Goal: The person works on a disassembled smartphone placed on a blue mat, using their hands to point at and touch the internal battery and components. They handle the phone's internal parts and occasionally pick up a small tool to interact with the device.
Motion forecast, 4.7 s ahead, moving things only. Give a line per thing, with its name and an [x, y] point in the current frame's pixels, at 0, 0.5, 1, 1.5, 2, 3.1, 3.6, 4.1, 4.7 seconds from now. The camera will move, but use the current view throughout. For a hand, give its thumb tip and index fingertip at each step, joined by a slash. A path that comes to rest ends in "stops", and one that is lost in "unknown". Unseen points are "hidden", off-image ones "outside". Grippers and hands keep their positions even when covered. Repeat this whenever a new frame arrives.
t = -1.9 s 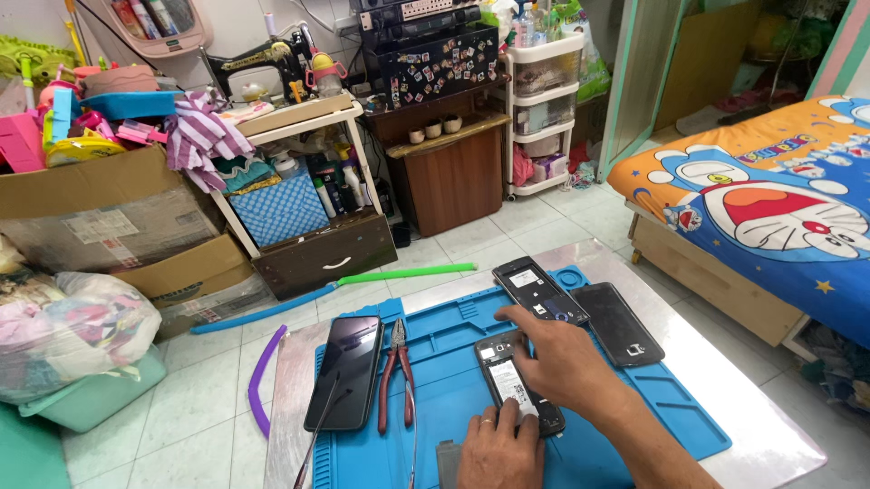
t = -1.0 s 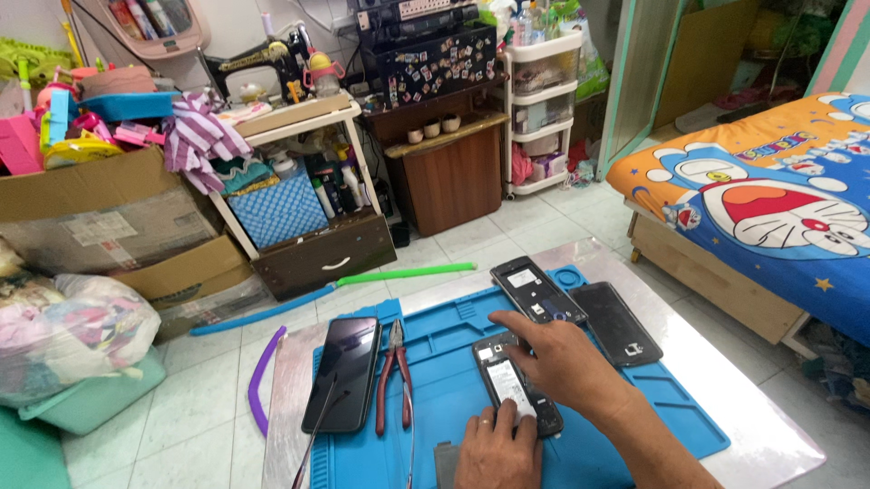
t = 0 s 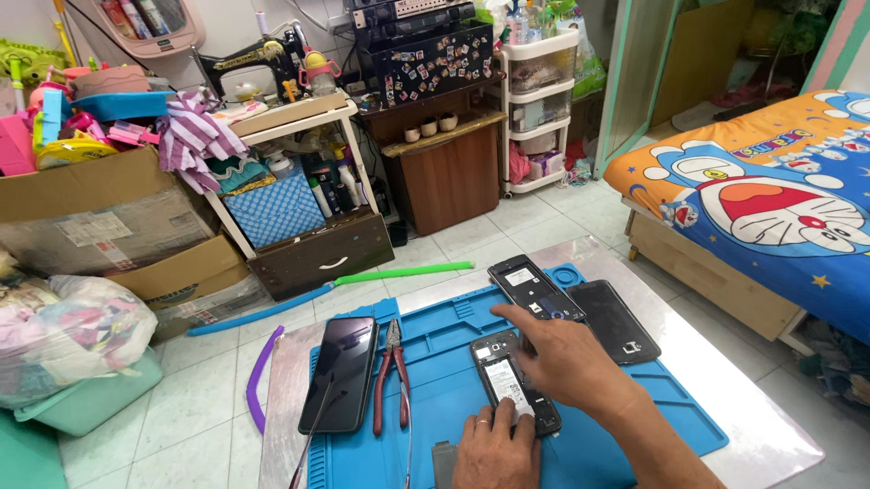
right hand: [519, 350]/[496, 308] [512, 342]/[504, 310] [512, 343]/[502, 315] [516, 358]/[486, 301] [521, 348]/[489, 314] [515, 333]/[503, 335] [519, 343]/[519, 347] [522, 334]/[536, 332] [502, 343]/[521, 305]

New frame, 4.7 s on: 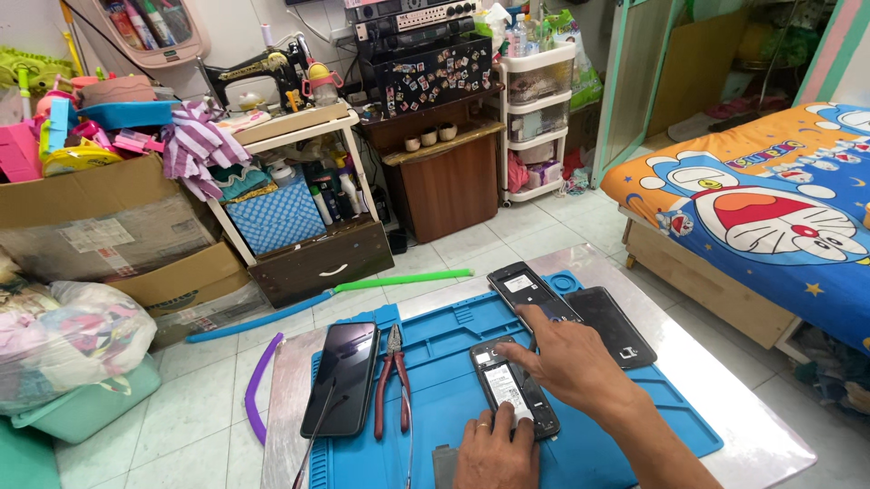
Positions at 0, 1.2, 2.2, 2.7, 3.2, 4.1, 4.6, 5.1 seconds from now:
right hand: [501, 347]/[519, 310] [510, 348]/[508, 322] [515, 352]/[491, 318] [509, 350]/[484, 319] [505, 351]/[483, 321] [512, 351]/[494, 333] [512, 352]/[504, 330] [509, 354]/[496, 342]

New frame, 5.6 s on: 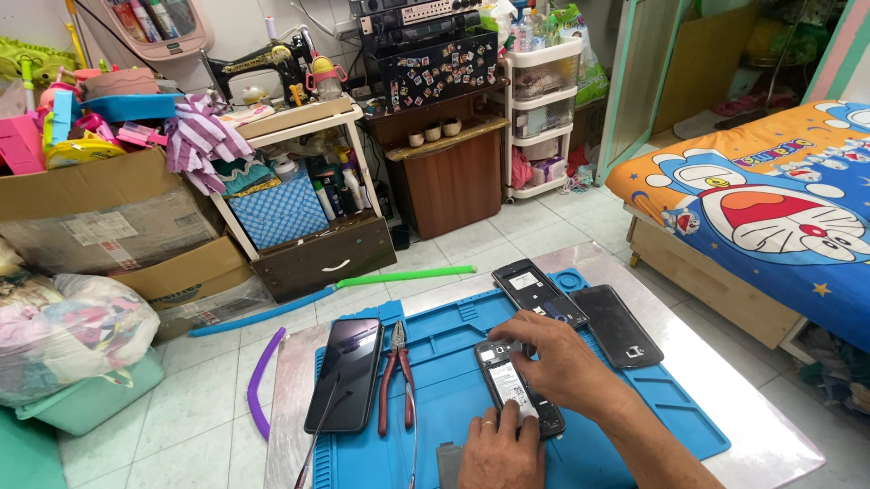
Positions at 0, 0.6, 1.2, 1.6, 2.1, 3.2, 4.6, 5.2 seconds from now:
right hand: [517, 351]/[490, 340] [518, 348]/[500, 338] [512, 345]/[493, 347] [515, 346]/[496, 347] [522, 356]/[495, 352] [527, 352]/[494, 349] [517, 343]/[511, 325] [523, 351]/[502, 326]

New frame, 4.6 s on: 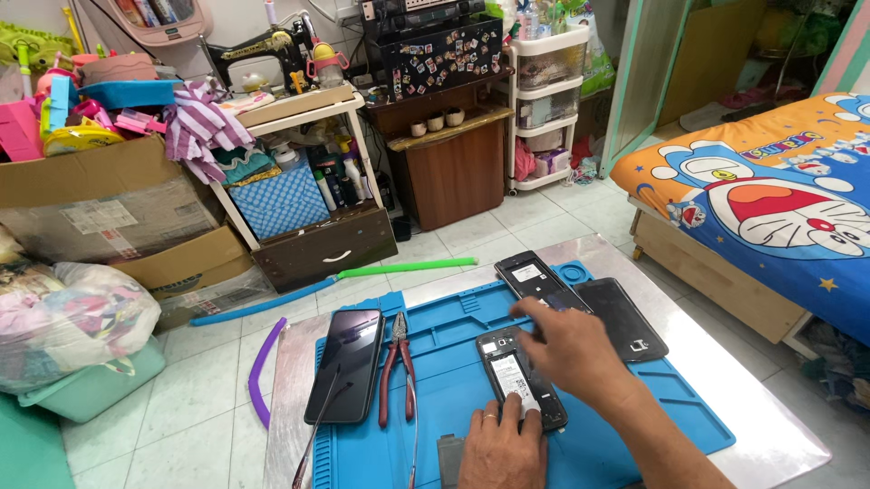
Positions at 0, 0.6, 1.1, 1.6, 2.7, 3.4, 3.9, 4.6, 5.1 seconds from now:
small precision screwdriver: [537, 334] [533, 341] [538, 337] [538, 334] [541, 334] [544, 337] [546, 345] [550, 336] [570, 367]
left hand: [542, 426]/[529, 417] [541, 425]/[531, 417] [541, 424]/[530, 416] [542, 423]/[531, 417] [547, 436]/[535, 412] [542, 423]/[535, 411] [574, 452]/[561, 443] stops
right hand: [519, 335]/[513, 317] [526, 343]/[504, 317] [512, 345]/[506, 301] [523, 339]/[506, 307] [516, 338]/[502, 304] [543, 343]/[513, 299] [548, 340]/[517, 304] [528, 337]/[511, 302] [574, 339]/[558, 316]

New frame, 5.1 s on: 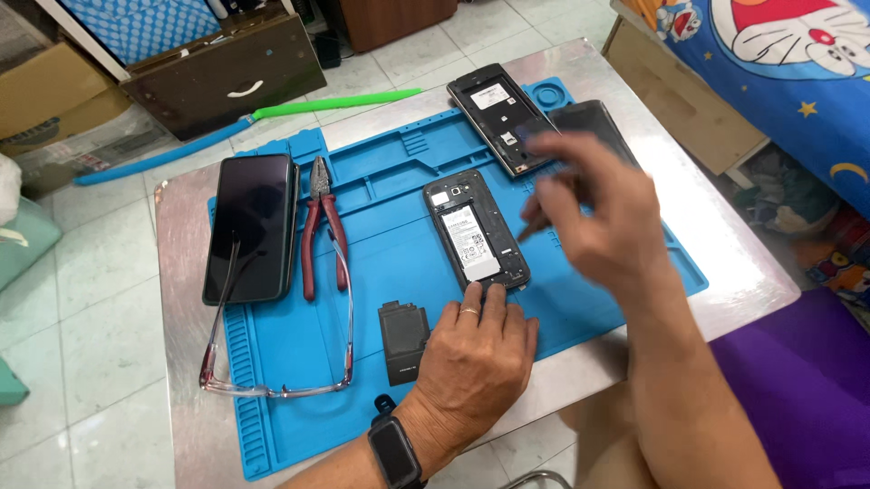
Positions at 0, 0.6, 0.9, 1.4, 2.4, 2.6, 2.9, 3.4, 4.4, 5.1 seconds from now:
small precision screwdriver: [538, 221] [530, 247] [526, 252] [526, 247] [524, 239] [522, 243] [521, 246] [535, 227] [535, 236] [526, 231]
right hand: [547, 184]/[527, 153] [535, 212]/[519, 200] [526, 226]/[511, 213] [510, 224]/[486, 190] [489, 241]/[497, 192] [526, 246]/[485, 190] [524, 247]/[470, 197] [512, 238]/[506, 162] [512, 221]/[516, 183] [510, 239]/[486, 168]

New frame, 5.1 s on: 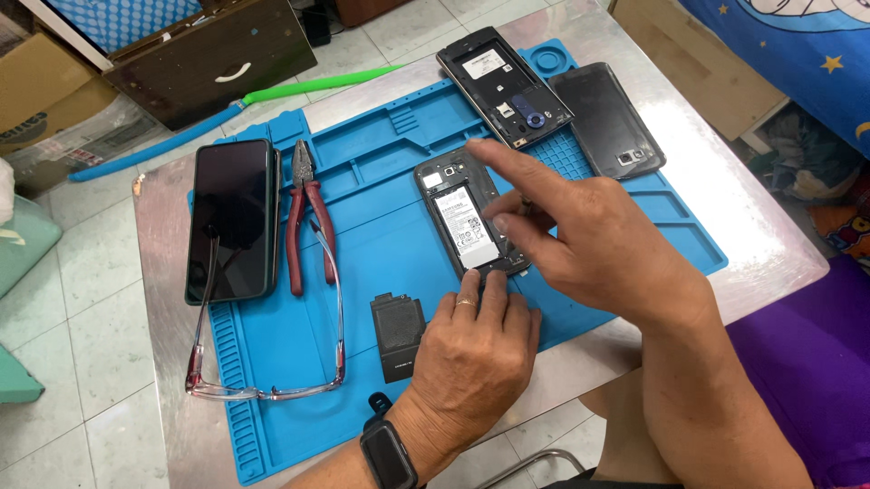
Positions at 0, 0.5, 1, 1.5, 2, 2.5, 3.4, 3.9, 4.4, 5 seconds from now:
small precision screwdriver: [523, 213] [518, 211] [517, 195] [521, 229] [508, 222] [521, 208] [541, 225] [521, 217] [559, 212] [543, 221]
left hand: [532, 305]/[511, 305] [535, 308]/[510, 305] [515, 303]/[507, 313] [535, 315]/[511, 315] [526, 307]/[506, 308] [536, 316]/[517, 304] [551, 323]/[516, 332] [542, 316]/[516, 332] [540, 319]/[514, 322] [545, 321]/[516, 317]
right hand: [507, 222]/[476, 144] [501, 220]/[471, 146] [499, 219]/[473, 117] [509, 201]/[487, 155] [500, 214]/[463, 162] [500, 208]/[465, 150] [542, 233]/[512, 176] [507, 226]/[492, 176] [562, 179]/[541, 139] [532, 206]/[532, 195]

